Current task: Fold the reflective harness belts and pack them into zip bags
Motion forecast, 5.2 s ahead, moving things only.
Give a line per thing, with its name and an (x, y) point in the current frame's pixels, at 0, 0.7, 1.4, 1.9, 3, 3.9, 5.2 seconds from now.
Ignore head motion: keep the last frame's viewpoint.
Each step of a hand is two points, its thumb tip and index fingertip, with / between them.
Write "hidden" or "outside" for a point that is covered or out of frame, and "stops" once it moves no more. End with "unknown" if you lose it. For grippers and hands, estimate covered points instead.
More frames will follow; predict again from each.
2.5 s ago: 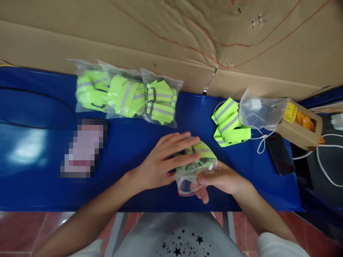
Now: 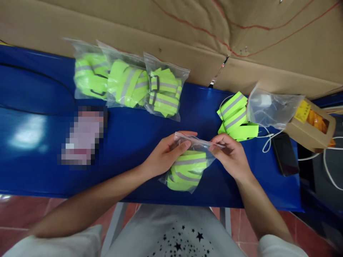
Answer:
zip bag with folded reflective harness: (188, 166) (191, 173) (192, 179) (185, 191) (183, 182) (183, 182) (188, 122)
left hand: (193, 142)/(196, 137) (197, 151)/(202, 148) (202, 162)/(202, 160) (202, 177)/(200, 181) (190, 149)/(194, 157) (194, 156)/(194, 159) (179, 132)/(168, 105)
right hand: (208, 146)/(210, 148) (206, 153)/(206, 153) (202, 158)/(201, 155) (196, 163)/(195, 162) (196, 161)/(199, 159) (196, 162)/(198, 161) (177, 173)/(176, 157)

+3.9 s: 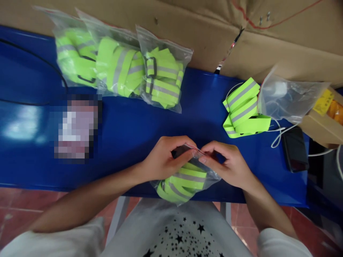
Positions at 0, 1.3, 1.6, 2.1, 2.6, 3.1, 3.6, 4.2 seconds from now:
zip bag with folded reflective harness: (185, 179) (190, 114) (189, 108) (197, 88) stops
neon reflective harness belt: (244, 109) (244, 109) (244, 109) (237, 107) (232, 111) (241, 124) (217, 152) (211, 102)
empty clear zip bag: (290, 99) (290, 99) (290, 99) (290, 99) (290, 99) (290, 99) (258, 130) (283, 111)
left hand: (197, 152)/(197, 154) (181, 125)/(168, 93) (178, 132)/(178, 111) (196, 141)/(197, 117) (222, 118)/(257, 111) (236, 129)/(244, 122) (210, 187)/(231, 151) unknown
right hand: (199, 158)/(201, 158) (178, 169)/(177, 152) (176, 154)/(183, 132) (243, 124)/(240, 111) (239, 133)/(248, 115) (264, 143)/(265, 127) (236, 163)/(241, 150) (238, 134)/(242, 115)

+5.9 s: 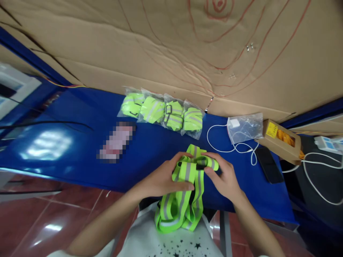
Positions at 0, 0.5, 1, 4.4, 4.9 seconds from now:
neon reflective harness belt: (186, 186) (184, 188) (184, 187) (189, 165) (190, 171)
left hand: (195, 183)/(193, 161) (193, 182)/(196, 161) (189, 182)/(192, 163) (48, 152)/(63, 165) unknown
right hand: (203, 167)/(201, 156) (206, 153)/(201, 147) (205, 166)/(199, 151) (333, 151)/(325, 155) unknown

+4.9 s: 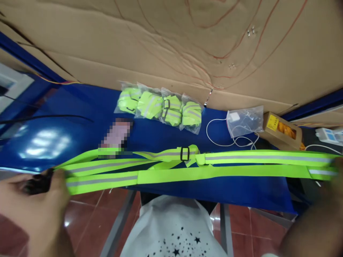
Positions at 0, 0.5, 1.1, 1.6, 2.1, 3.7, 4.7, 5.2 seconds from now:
neon reflective harness belt: (190, 166) (192, 171) (190, 165) (193, 164) (204, 173) (212, 132) (206, 138) (200, 129)

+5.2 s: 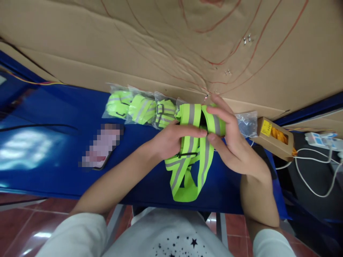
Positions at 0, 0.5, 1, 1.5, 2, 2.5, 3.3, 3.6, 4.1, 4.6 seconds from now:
neon reflective harness belt: (195, 143) (196, 140) (208, 142) (203, 140) (209, 140) (205, 148) (185, 105) (195, 113) (201, 116) (191, 112)
left hand: (209, 132)/(212, 127) (209, 135)/(216, 126) (208, 132)/(229, 136) (209, 141)/(213, 121) (215, 154)/(226, 147) (218, 137)/(219, 134) (192, 105)/(182, 86) (202, 120)/(191, 81) (200, 126)/(196, 95) unknown
right hand: (210, 140)/(206, 109) (211, 133)/(210, 112) (224, 134)/(219, 122) (211, 139)/(212, 109) (217, 136)/(217, 115) (229, 142)/(204, 127) (206, 115)/(196, 114) (210, 114)/(194, 117) (199, 120)/(199, 120) (196, 157)/(197, 151)

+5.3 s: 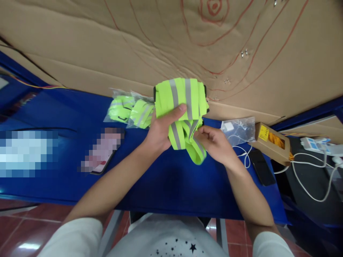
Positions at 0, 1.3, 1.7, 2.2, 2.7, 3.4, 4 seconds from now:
neon reflective harness belt: (182, 113) (208, 139) (213, 133) (208, 140) (197, 132) (203, 127) (202, 136)
left hand: (190, 103)/(192, 99) (219, 151)/(220, 142) (216, 149)/(217, 144) (213, 155)/(213, 145) (205, 123)/(207, 123) (206, 141)/(212, 120) (200, 153)/(217, 118)
right hand: (192, 132)/(197, 142) (207, 128)/(208, 115) (210, 121)/(216, 108) (217, 136)/(216, 118) (204, 144)/(193, 134) (199, 135)/(200, 138) (208, 132)/(201, 131)

